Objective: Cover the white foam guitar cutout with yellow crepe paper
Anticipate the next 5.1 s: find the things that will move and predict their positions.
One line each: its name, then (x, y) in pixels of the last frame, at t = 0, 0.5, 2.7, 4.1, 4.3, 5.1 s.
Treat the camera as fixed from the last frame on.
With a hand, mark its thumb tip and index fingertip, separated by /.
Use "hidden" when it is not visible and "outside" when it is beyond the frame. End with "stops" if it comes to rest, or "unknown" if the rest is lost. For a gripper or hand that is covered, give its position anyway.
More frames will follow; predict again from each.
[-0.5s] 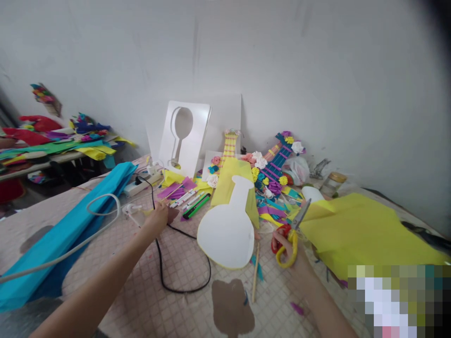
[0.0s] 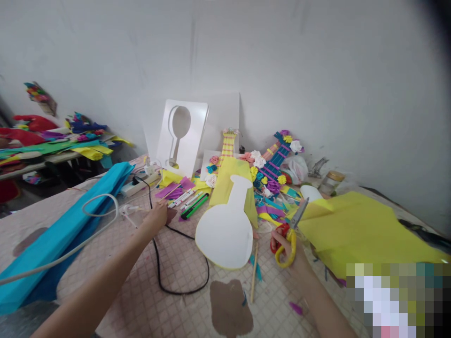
white foam guitar cutout backed with yellow crepe paper: (228, 221) (228, 221) (228, 221) (228, 221) (228, 221) (231, 209)
scissors with red and yellow handles: (290, 234) (288, 233) (294, 232) (295, 233) (298, 246) (294, 269)
right hand: (272, 233)/(279, 238) (271, 231)/(279, 236) (277, 226)/(285, 233) (277, 223)/(283, 233) (283, 240)/(288, 243) (291, 250)/(280, 248)

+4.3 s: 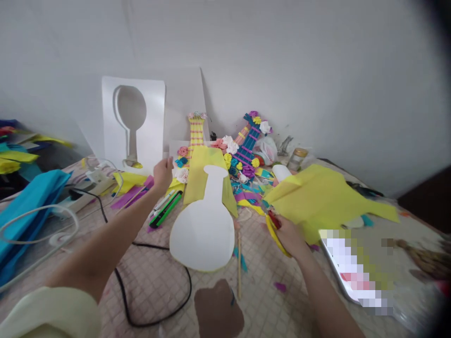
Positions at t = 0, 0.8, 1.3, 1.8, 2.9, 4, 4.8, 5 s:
white foam guitar cutout backed with yellow crepe paper: (206, 219) (206, 206) (215, 207) (211, 207) (207, 205) (210, 218) (209, 222) (214, 228)
scissors with red and yellow handles: (276, 226) (279, 260) (284, 260) stops
left hand: (175, 162)/(174, 167) (191, 209)/(193, 205) (194, 213)/(195, 205) (191, 216)/(191, 210) (186, 216)/(186, 208) (183, 221)/(186, 214) (182, 220)/(184, 215) (186, 226)/(188, 221)
right hand: (263, 225)/(267, 226) (272, 241)/(261, 239) (258, 239)/(254, 243) (254, 243)/(249, 253) (257, 244)/(250, 247) unknown

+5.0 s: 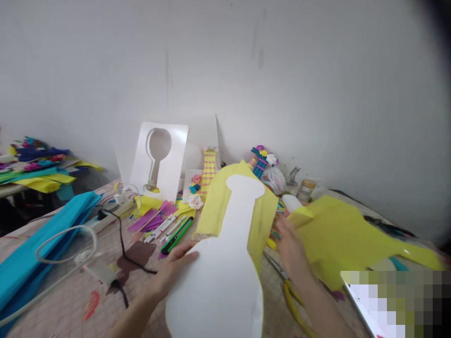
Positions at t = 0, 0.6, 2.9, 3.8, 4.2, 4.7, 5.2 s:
white foam guitar cutout backed with yellow crepe paper: (225, 258) (231, 259) (183, 225) (160, 214) (175, 216) (179, 217) (179, 217)
scissors with red and yellow handles: (290, 291) (290, 291) (295, 292) (276, 276) (273, 279) (272, 282) (272, 285)
left hand: (199, 253)/(201, 248) (204, 258)/(209, 250) (197, 234)/(208, 227) (175, 219)/(182, 213) (188, 223)/(192, 217) (191, 226)/(197, 225) (191, 225)/(197, 224)

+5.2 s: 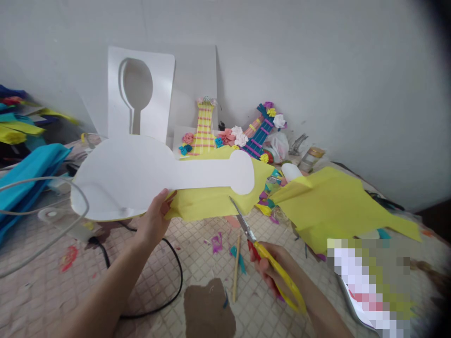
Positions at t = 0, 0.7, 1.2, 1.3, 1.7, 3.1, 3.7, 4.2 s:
white foam guitar cutout backed with yellow crepe paper: (155, 177) (157, 179) (164, 180) (165, 182) (166, 182) (163, 182) stops
left hand: (171, 187)/(180, 187) (170, 188)/(179, 190) (173, 191)/(183, 194) (177, 193)/(186, 195) (179, 194)/(190, 195) (178, 193)/(190, 192) (176, 192)/(187, 193) (172, 191)/(184, 192)
right hand: (252, 259)/(253, 262) (267, 263)/(247, 262) (268, 267)/(244, 262) (266, 264)/(246, 262) (266, 260)/(246, 263) (259, 260)/(243, 271) stops

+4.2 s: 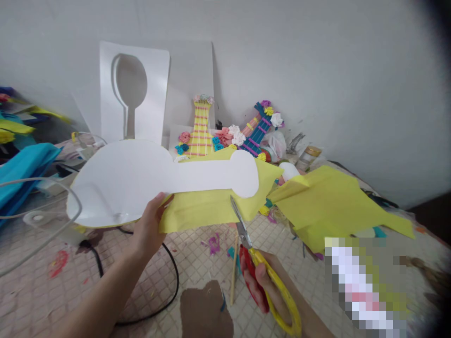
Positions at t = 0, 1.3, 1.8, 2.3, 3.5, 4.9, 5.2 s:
white foam guitar cutout backed with yellow crepe paper: (155, 181) (185, 205) (186, 208) (188, 210) (187, 214) (178, 212) (184, 211)
scissors with red and yellow handles: (254, 261) (279, 269) stops
right hand: (257, 263)/(244, 274) (278, 236)/(269, 233) (273, 230)/(273, 232) (276, 233)/(277, 235) (279, 233)/(284, 241) (278, 229)/(284, 228) (279, 230)/(283, 232)

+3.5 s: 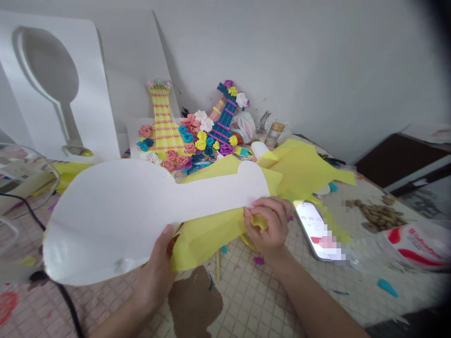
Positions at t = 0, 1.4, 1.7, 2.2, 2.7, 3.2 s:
white foam guitar cutout backed with yellow crepe paper: (153, 213) (140, 214) (148, 211) (151, 212) (152, 209) (147, 204)
left hand: (173, 221)/(195, 218) (172, 225)/(198, 216) (170, 220)/(192, 210) (174, 222)/(196, 213) (166, 217)/(187, 215) (159, 211)/(177, 209)
right hand: (248, 208)/(252, 215) (248, 206)/(252, 203) (250, 206)/(252, 207) (248, 207)/(252, 207) (250, 211)/(245, 213) (262, 211)/(252, 212)

